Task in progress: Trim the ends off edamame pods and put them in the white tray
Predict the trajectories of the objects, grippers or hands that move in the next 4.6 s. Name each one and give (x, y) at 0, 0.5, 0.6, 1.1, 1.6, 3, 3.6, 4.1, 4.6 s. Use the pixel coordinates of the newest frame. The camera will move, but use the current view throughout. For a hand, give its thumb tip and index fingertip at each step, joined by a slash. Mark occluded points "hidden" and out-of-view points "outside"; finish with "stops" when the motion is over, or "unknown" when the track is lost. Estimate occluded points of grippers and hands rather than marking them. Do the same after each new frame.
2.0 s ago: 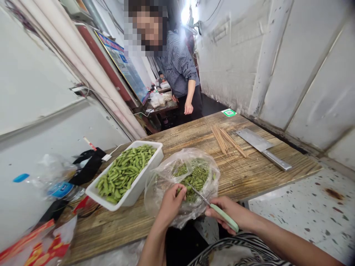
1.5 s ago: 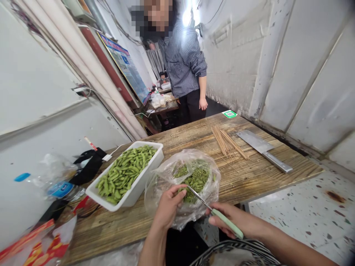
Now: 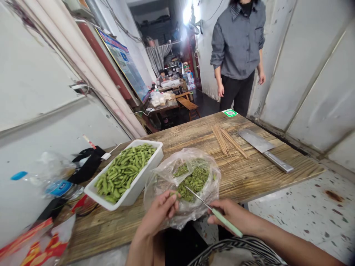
green-handled scissors: (214, 211) (214, 210) (214, 211) (213, 210) (213, 210) (215, 212) (216, 200) (210, 202) (232, 200)
clear plastic bag of edamame trimmings: (183, 186) (183, 186) (183, 186) (183, 186) (183, 186) (183, 186) (184, 179) (187, 175) (187, 175)
handful of edamame pods: (175, 194) (170, 193) (171, 192) (177, 189) (183, 193) (182, 194) hidden hidden hidden
left hand: (178, 194)/(178, 197) (169, 196)/(171, 196) (170, 194)/(173, 194) (182, 189)/(182, 186) (190, 191)/(190, 197) (187, 190)/(181, 199) (174, 152)/(174, 153) (189, 171)/(192, 169) (191, 179)/(191, 177)
right hand: (207, 222)/(213, 221) (211, 220)/(210, 219) (210, 220)/(209, 219) (208, 223)/(209, 217) (206, 222)/(210, 213) (208, 220)/(213, 224) (209, 189)/(207, 205) (202, 191)/(202, 208) (224, 188)/(223, 203)

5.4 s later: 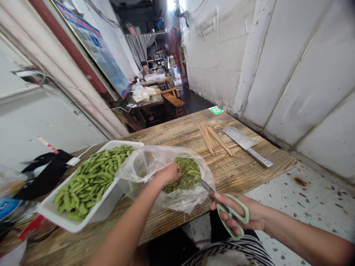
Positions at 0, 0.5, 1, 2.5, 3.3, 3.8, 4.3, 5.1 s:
green-handled scissors: (222, 205) (224, 204) (225, 201) (208, 204) (211, 203) (208, 205) (210, 205) (221, 204)
handful of edamame pods: hidden hidden hidden (175, 185) (171, 186) (177, 193) (179, 195) (183, 178)
left hand: (179, 176)/(181, 178) (190, 176)/(192, 173) (173, 168)/(172, 168) (185, 184)/(181, 180) (184, 183)/(181, 180) (190, 191)/(187, 197) (193, 194)/(190, 197) (190, 179)/(190, 181)
right hand: (214, 192)/(211, 206) (216, 192)/(214, 205) (217, 192)/(213, 204) (200, 207)/(205, 212) (202, 209)/(202, 212) (201, 220)/(202, 212) (202, 216)/(208, 216) (216, 200)/(214, 210)

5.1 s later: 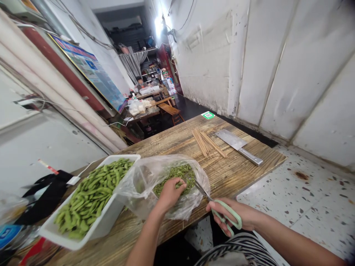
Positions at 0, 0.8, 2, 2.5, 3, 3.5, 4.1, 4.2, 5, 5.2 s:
green-handled scissors: (215, 205) (210, 207) (205, 207) (211, 205) (208, 206) (188, 192) (208, 192) (206, 194) (203, 198) (207, 201)
handful of edamame pods: (179, 185) (182, 192) (176, 194) hidden hidden hidden hidden hidden hidden hidden
small bunch of edamame pods: hidden hidden hidden hidden hidden hidden hidden hidden (178, 196) (172, 186)
left hand: (185, 184)/(186, 187) (188, 193)/(188, 192) (184, 191)/(182, 188) unknown
right hand: (209, 201)/(209, 212) (201, 215)/(212, 215) (197, 208)/(204, 218) (202, 206)/(209, 214) (200, 210)/(208, 215) (190, 197)/(193, 190) (201, 202)/(207, 200) (199, 203)/(206, 204) (195, 205)/(205, 207) (200, 198)/(208, 213)

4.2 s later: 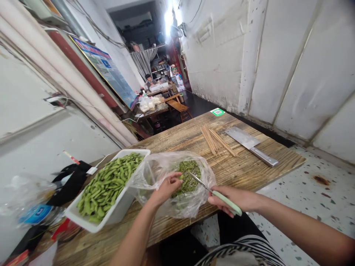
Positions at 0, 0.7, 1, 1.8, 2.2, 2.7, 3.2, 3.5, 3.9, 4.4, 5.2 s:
green-handled scissors: (215, 193) (212, 196) (216, 200) (219, 198) (224, 197) (224, 199) (223, 199) (217, 197) (216, 201) (218, 200) (214, 198)
small bunch of edamame pods: hidden (186, 192) (180, 182) hidden hidden hidden hidden (188, 186) (190, 188) hidden hidden
left hand: (183, 181)/(183, 176) (192, 183)/(188, 185) (187, 178)/(182, 179) (183, 171)/(184, 170) (191, 172)/(190, 175) (175, 175)/(176, 175) (184, 170)/(184, 172) (195, 180)/(192, 187) (196, 183)/(192, 190) (173, 170)/(172, 174) (186, 176)/(184, 181)
right hand: (208, 201)/(214, 203) (204, 203)/(213, 206) (209, 197)/(217, 212) (212, 196)/(213, 205) (216, 192)/(215, 202) (215, 197)/(216, 206) (214, 197)/(219, 207) (210, 201)/(216, 207) (209, 206)/(217, 210) (211, 207)/(219, 211) (206, 206)/(212, 208)

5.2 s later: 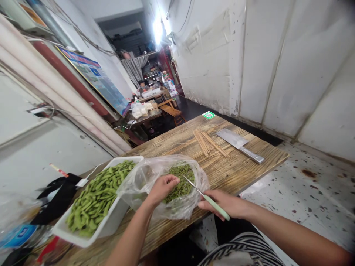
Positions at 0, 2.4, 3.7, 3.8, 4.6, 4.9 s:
left hand: (180, 179)/(178, 184) (175, 171)/(173, 174) (179, 178)/(177, 179) (179, 177)/(176, 179) (179, 179)/(176, 183) (179, 179)/(180, 184)
right hand: (198, 206)/(205, 208) (205, 200)/(211, 206) (196, 196)/(205, 205) (196, 195)/(205, 205) (195, 199)/(202, 204) (197, 203)/(199, 205)

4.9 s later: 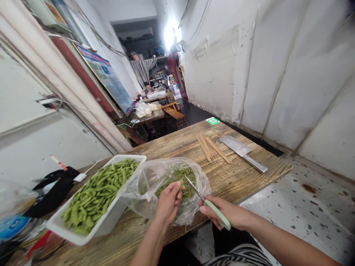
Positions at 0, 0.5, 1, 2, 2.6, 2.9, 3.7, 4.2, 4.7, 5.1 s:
green-handled scissors: (207, 202) (206, 208) (194, 184) (210, 188) (203, 190) (203, 189) (206, 191) (208, 192) (207, 192) (205, 191)
small bunch of edamame pods: (181, 188) (182, 195) hidden hidden (180, 185) (180, 183) (182, 187) (179, 186) (175, 184) (180, 186)
left hand: (183, 182)/(183, 187) (186, 191)/(184, 201) (171, 156)/(172, 154) unknown
right hand: (201, 208)/(201, 211) (200, 220)/(208, 220) (185, 180)/(187, 190) (201, 188)/(208, 195) (196, 197)/(207, 200) (196, 195)/(206, 198) (197, 190)/(201, 198) (200, 190)/(206, 199) (199, 192)/(205, 199) (197, 197)/(208, 199)

